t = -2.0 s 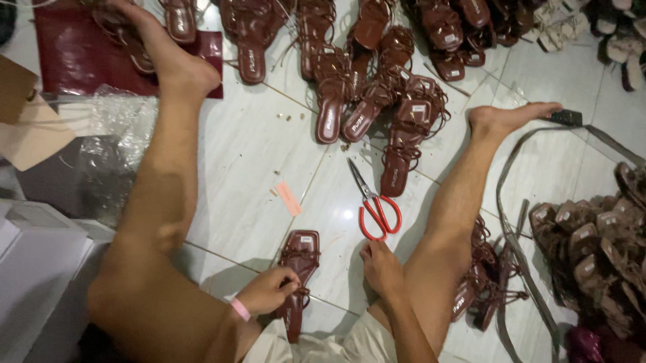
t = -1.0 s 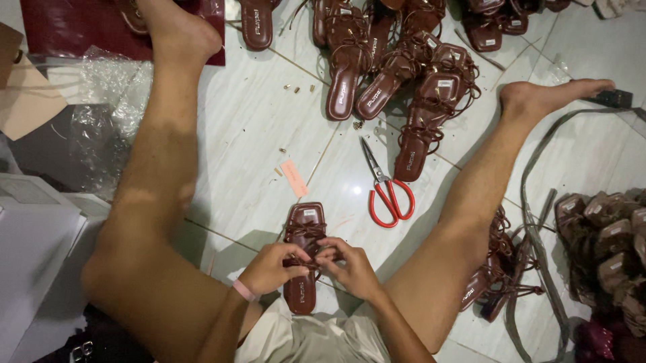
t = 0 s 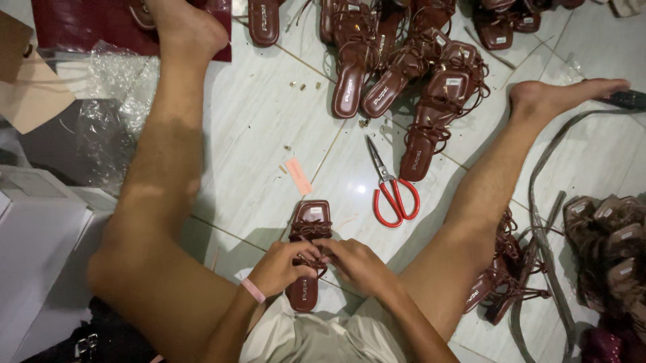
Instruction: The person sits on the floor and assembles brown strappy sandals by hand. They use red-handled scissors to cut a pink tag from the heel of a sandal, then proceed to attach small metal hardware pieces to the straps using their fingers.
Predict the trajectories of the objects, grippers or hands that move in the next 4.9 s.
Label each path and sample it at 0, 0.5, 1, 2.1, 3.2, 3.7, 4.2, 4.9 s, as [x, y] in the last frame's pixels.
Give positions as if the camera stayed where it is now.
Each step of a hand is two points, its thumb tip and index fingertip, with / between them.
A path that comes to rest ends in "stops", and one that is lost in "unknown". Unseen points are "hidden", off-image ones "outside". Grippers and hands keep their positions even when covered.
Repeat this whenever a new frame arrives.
right hand: [333, 265]/[318, 240] [327, 259]/[324, 247] [326, 262]/[324, 255] [326, 266]/[325, 258] [317, 178]/[314, 168] [336, 266]/[337, 252] [331, 264]/[331, 249] [337, 263]/[339, 259]

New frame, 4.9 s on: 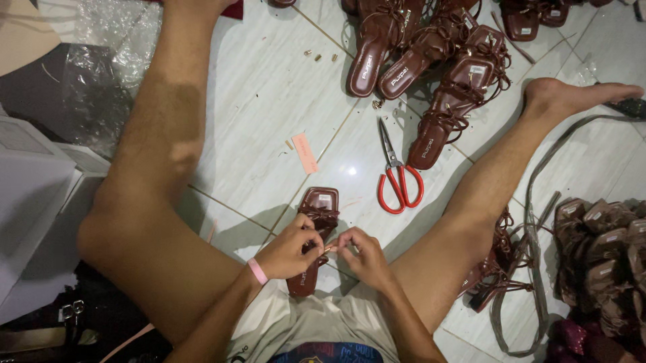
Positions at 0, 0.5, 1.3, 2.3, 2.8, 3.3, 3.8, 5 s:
small gold metal piece: [330, 247] [332, 252] [332, 252] [331, 257] stops
left hand: [319, 252]/[318, 248] [321, 256]/[319, 251] [323, 254]/[319, 251] [322, 260]/[320, 258] [324, 265]/[322, 264] [318, 274]/[322, 253] stops
right hand: [339, 249]/[342, 245] [336, 254]/[342, 252] [339, 254]/[345, 253] [342, 259]/[347, 251] [333, 261]/[335, 249] stops

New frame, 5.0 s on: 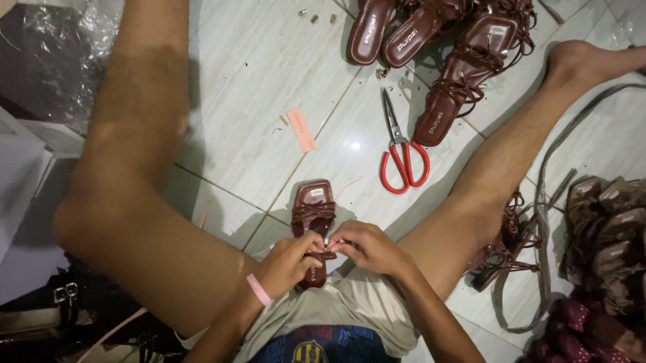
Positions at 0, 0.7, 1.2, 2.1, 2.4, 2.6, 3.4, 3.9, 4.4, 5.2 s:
brown strappy sandal: [313, 232] [312, 232] [315, 231] [316, 236] [316, 245] [316, 252] [330, 242] [332, 252] [334, 256] [339, 252]
red-handled scissors: [399, 143] [399, 143] [399, 143] [399, 143] [399, 143] [399, 143] [405, 147] [401, 149] [313, 120] [320, 114]
left hand: [318, 260]/[319, 245] [315, 256]/[320, 247] [320, 254]/[320, 238] [319, 255]/[314, 234] [320, 257]/[317, 235] [319, 257]/[317, 230] [314, 239]/[308, 230] [310, 232]/[303, 227] stops
right hand: [335, 249]/[334, 244] [331, 245]/[329, 240] [333, 246]/[329, 238] [330, 246]/[331, 248] [330, 245]/[332, 247] [333, 235]/[330, 229] [393, 177]/[408, 162] [398, 171]/[414, 155] [306, 154]/[324, 129] [365, 184]/[369, 181]

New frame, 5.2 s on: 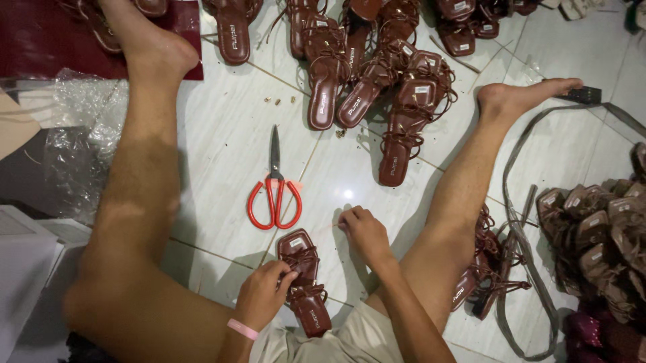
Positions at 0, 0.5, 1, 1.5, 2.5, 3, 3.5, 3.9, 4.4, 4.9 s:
small gold metal piece: hidden hidden hidden hidden hidden hidden hidden [320, 207] [286, 211] [289, 242]
left hand: [293, 273]/[286, 272] [294, 273]/[286, 273] [294, 272]/[287, 270] [265, 172]/[261, 170] [257, 95]/[260, 83] [233, 143]/[233, 134] [246, 205]/[246, 201] [320, 208]/[321, 202] [288, 212]/[282, 199] [285, 250]/[284, 234]
right hand: [341, 224]/[344, 221] [347, 242]/[349, 237] [359, 240]/[358, 233] [371, 235]/[367, 231] [356, 213]/[355, 207] [356, 209]/[354, 205] [357, 219]/[355, 216] [355, 221]/[353, 219] [352, 225]/[351, 221] [306, 247]/[306, 228]

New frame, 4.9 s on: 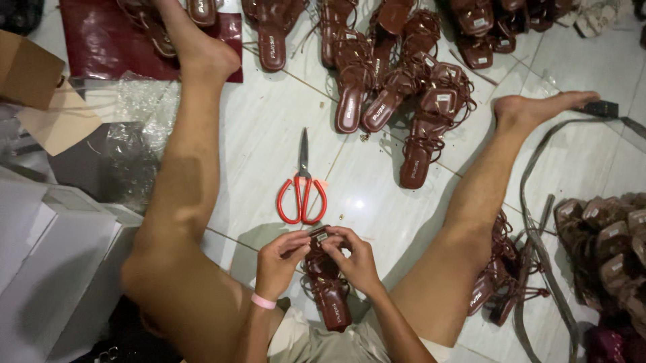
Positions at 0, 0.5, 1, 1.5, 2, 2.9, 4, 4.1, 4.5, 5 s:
small gold metal piece: [311, 241] [318, 246] [310, 245] [316, 250] [316, 250] [315, 254] [314, 255] hidden hidden hidden
left hand: [307, 249]/[307, 234] [315, 251]/[317, 240] [304, 249]/[306, 242] [311, 252]/[310, 249] [313, 251]/[312, 249] stops
right hand: [327, 247]/[328, 229] [325, 251]/[328, 230] [328, 249]/[329, 232] [325, 250]/[319, 230] [319, 251]/[314, 233] [320, 260]/[321, 255] stops

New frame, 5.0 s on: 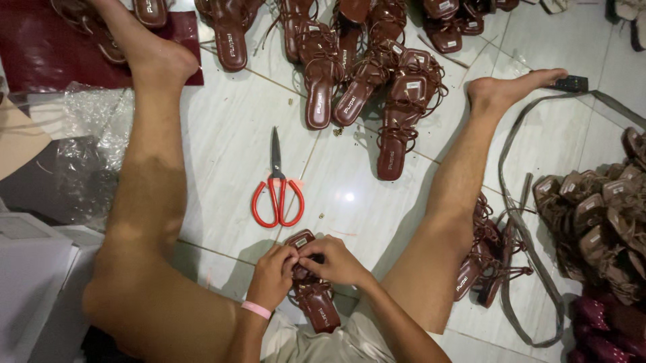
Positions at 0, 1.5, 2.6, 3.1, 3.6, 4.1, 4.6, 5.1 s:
brown strappy sandal: [312, 282] [311, 283] [314, 282] [321, 278] [491, 351] outside outside outside
small gold metal piece: hidden hidden hidden hidden [368, 299] outside outside outside
left hand: [292, 258]/[293, 255] [293, 259]/[297, 257] [302, 253]/[300, 251] [314, 241]/[313, 239] [362, 302]/[362, 295] outside outside/[411, 360] outside
right hand: [301, 262]/[299, 257] [308, 258]/[303, 254] [308, 264]/[308, 254] [320, 256]/[322, 250] [483, 350]/[490, 352] outside outside outside

